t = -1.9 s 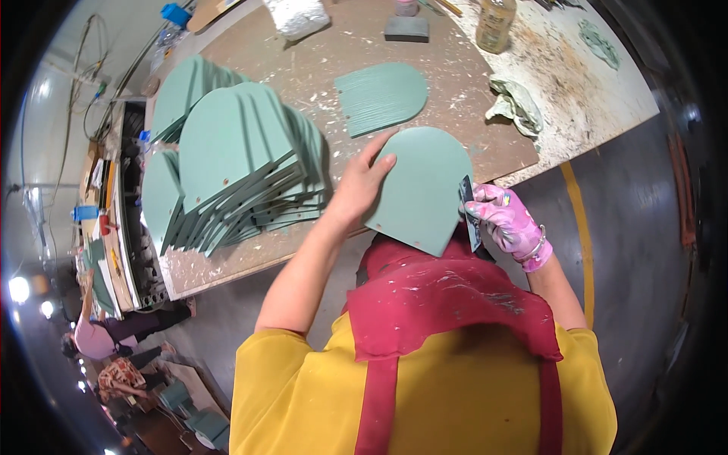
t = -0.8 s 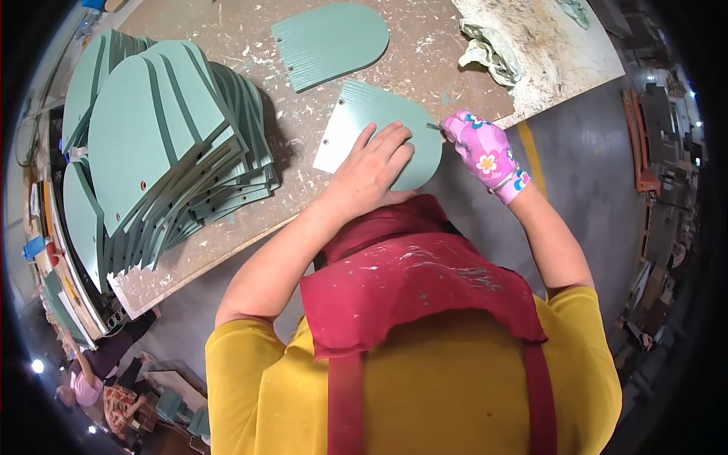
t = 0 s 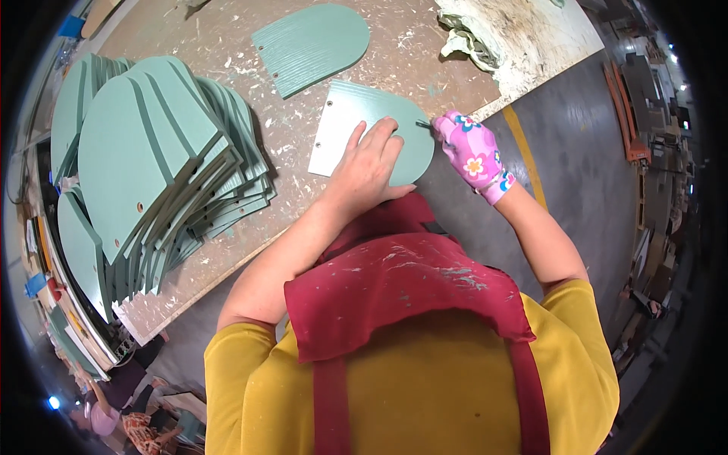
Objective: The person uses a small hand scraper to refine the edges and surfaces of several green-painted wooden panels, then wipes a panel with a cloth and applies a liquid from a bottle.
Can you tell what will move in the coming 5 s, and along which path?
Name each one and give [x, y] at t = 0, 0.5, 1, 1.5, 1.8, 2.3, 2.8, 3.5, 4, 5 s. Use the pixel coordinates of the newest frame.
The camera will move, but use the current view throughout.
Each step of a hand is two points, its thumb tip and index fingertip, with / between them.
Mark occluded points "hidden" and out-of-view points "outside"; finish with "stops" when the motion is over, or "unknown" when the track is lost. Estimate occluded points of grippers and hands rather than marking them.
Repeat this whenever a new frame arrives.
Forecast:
green arched wooden panel: [371, 134] [371, 134] [371, 136] [366, 126] [365, 127] [369, 125] [366, 131] [366, 125] [365, 124] [420, 140]
small metal scraper blade: [425, 125] [423, 157] [420, 169] [425, 140] [403, 169] [444, 100] [421, 138] [425, 132] [386, 174] [471, 151]
left hand: [404, 187]/[399, 143] [405, 186]/[396, 145] [381, 190]/[385, 129] [382, 178]/[377, 115] [379, 176]/[374, 117] [386, 127]/[380, 85] [377, 128]/[379, 92] [379, 120]/[372, 84] [371, 118]/[353, 76] [359, 42]/[356, 60]
right hand: [446, 139]/[438, 130] [441, 167]/[433, 158] [434, 181]/[432, 177] [432, 160]/[429, 153] [414, 187]/[412, 177] [452, 108]/[453, 100] [440, 138]/[436, 131] [431, 148]/[432, 145] [386, 175]/[384, 169] [481, 159]/[471, 153]

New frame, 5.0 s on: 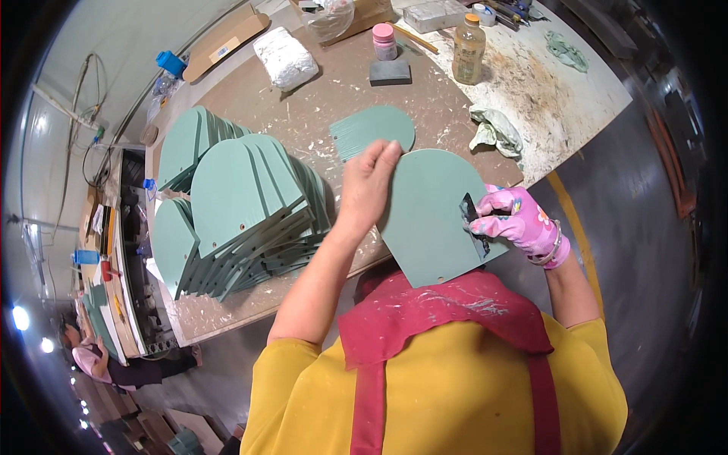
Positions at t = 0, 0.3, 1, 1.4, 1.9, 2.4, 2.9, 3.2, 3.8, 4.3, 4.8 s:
green arched wooden panel: [436, 216] [462, 194] [451, 197] [415, 222] [406, 217] stops
small metal scraper blade: [474, 224] [502, 195] [481, 190] [474, 198] [457, 200] [412, 171] [422, 177] [429, 181] [419, 177] [430, 181] [418, 172]
left hand: [396, 146]/[397, 158] [368, 131]/[383, 141] [418, 192]/[404, 181] [399, 188]/[396, 177] [448, 211]/[419, 173] [454, 216]/[432, 185] [452, 224]/[428, 200] stops
right hand: [480, 229]/[476, 226] [504, 196]/[506, 193] [480, 187]/[480, 187] [475, 198]/[477, 199] [461, 198]/[464, 199] [433, 160]/[422, 161] [436, 164]/[426, 166] [447, 171]/[437, 170] [435, 166]/[427, 164] [440, 170]/[435, 167] [434, 163]/[431, 161]

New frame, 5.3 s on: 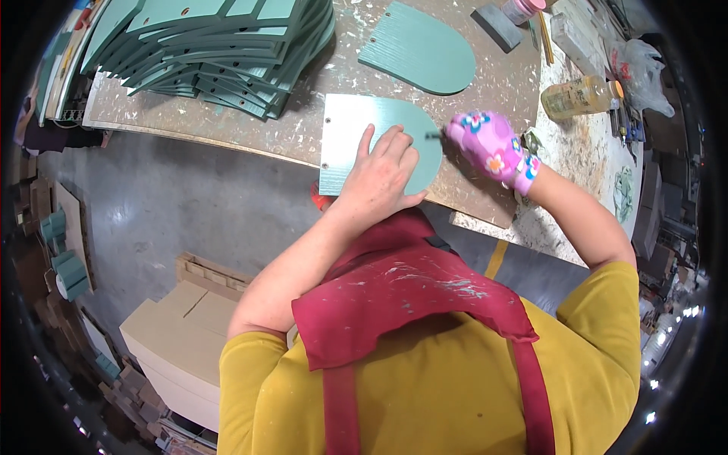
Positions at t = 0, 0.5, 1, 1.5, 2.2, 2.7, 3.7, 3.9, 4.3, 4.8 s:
green arched wooden panel: [380, 146] [377, 145] [377, 149] [395, 135] [466, 146] [468, 178] [193, 257] [149, 262] [113, 197] [111, 138]
small metal scraper blade: [435, 136] [465, 127] [477, 152] [513, 78] [519, 86] [519, 86] [519, 86] [519, 86] hidden hidden
left hand: [416, 192]/[410, 157] [417, 213]/[427, 194] [333, 173]/[320, 165] [385, 195]/[377, 169] [357, 104]/[361, 84] [465, 143]/[421, 53] [127, 228]/[123, 208] [121, 208]/[118, 194] [87, 162]/[93, 156] [130, 54]/[128, 43]
right hand: [459, 147]/[454, 138] [473, 139]/[478, 139] [482, 147]/[482, 154] [505, 111]/[493, 92] [520, 167]/[503, 155] [523, 184]/[488, 149] [216, 256]/[214, 233] [161, 265]/[163, 251] [115, 184]/[124, 173] [113, 133]/[125, 123]

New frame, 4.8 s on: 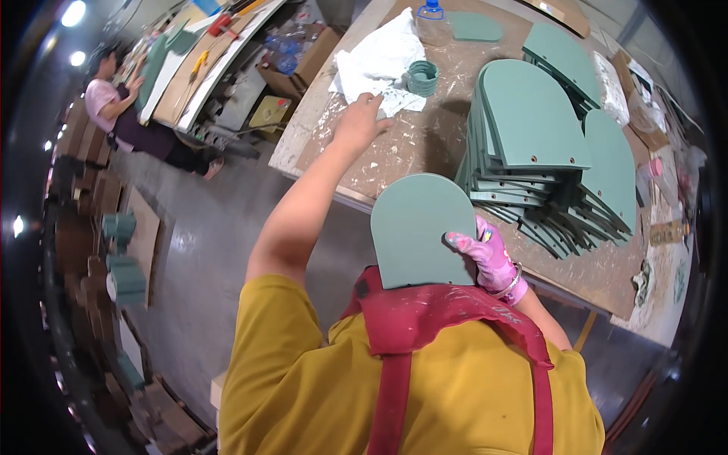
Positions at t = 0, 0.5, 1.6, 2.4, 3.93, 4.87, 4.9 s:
green arched wooden panel: [424, 232] [406, 230] [402, 232] [406, 230] [417, 231] [586, 340] [591, 337]
small white cloth scrap: hidden [383, 108] [360, 158] [397, 173] [381, 98] hidden hidden
left hand: [389, 118]/[380, 101] [386, 120]/[386, 105] [358, 163]/[352, 152] [396, 177]/[395, 160] [382, 105]/[378, 94] [576, 327]/[579, 311] [584, 325]/[586, 310]
right hand: [452, 234]/[448, 223] [429, 240]/[430, 230] [431, 245]/[431, 233] [430, 244]/[431, 233] [446, 244]/[441, 228] [583, 367]/[585, 353] [590, 371]/[591, 357]

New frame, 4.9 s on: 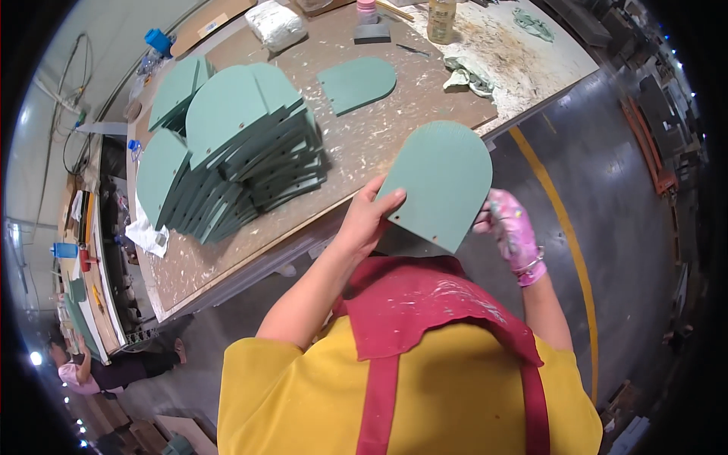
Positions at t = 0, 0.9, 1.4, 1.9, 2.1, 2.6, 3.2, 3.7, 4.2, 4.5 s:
green arched wooden panel: [438, 185] [428, 145] [423, 143] [422, 142] [422, 143] [418, 136] [407, 100] [415, 83] [425, 66] [422, 59]
stained white wiping rag: [468, 77] [390, 119] [416, 82] [432, 68] [410, 91] [422, 77] [411, 53] [452, 65] [455, 46] [491, 59]
left hand: [403, 193]/[402, 176] [403, 147]/[398, 145] [401, 146]/[393, 145] [398, 141]/[391, 140] [399, 142]/[390, 142] [395, 141]/[387, 140] [415, 102]/[405, 91] [392, 94]/[385, 91] [398, 67]/[388, 61] [393, 61]/[385, 54]
right hand: [489, 203]/[479, 191] [425, 113]/[417, 103] [426, 102]/[415, 93] [439, 77]/[432, 75] [425, 101]/[414, 94] [434, 88]/[424, 80] [426, 73]/[413, 61] [450, 66]/[446, 58] [465, 71]/[457, 50] [504, 60]/[493, 54]

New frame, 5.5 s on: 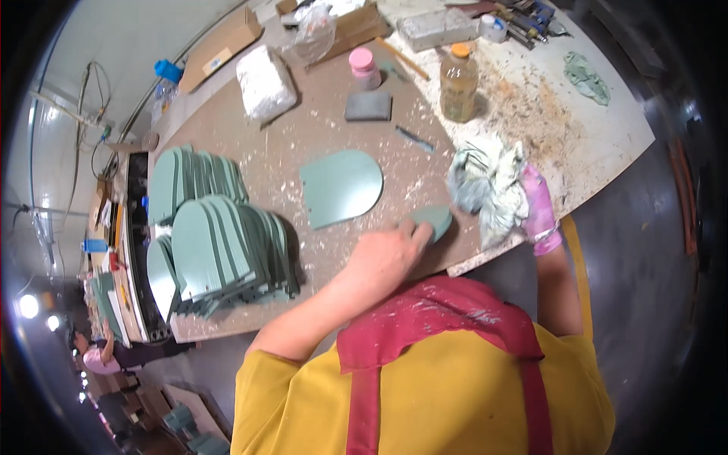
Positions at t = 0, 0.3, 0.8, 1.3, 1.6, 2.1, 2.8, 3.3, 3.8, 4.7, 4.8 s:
green arched wooden panel: [416, 230] [408, 243] [401, 245] [401, 245] [401, 245] [401, 245] [401, 245] [401, 245] [401, 245] [401, 205] [394, 201]
stained white wiping rag: [489, 184] [492, 154] [489, 163] [497, 150] [502, 145] [443, 82] [494, 145] [492, 158] [504, 155] [508, 191] [510, 182]
orange-capped bottle of yellowish liquid: [458, 84] [458, 84] [458, 84] [458, 84] [458, 84] [429, 89] [433, 89] [431, 99] [455, 89] [460, 83] [460, 83]
left hand: [416, 249]/[414, 234] [420, 281]/[431, 247] [471, 135]/[465, 127] [498, 116]/[482, 117] [446, 92]/[440, 92] [441, 99]/[448, 95] [438, 109]/[466, 78] [437, 110]/[463, 93] [464, 93]/[455, 62] [365, 241]/[367, 218] [369, 228]/[364, 206]
right hand: [515, 169]/[502, 167] [530, 154]/[521, 137] [521, 156]/[506, 139] [523, 151]/[499, 136] [515, 133]/[491, 126] [443, 82]/[449, 49] [516, 122]/[504, 112] [514, 136]/[499, 125] [529, 135]/[504, 125] [524, 165]/[500, 158] [528, 159]/[506, 148]

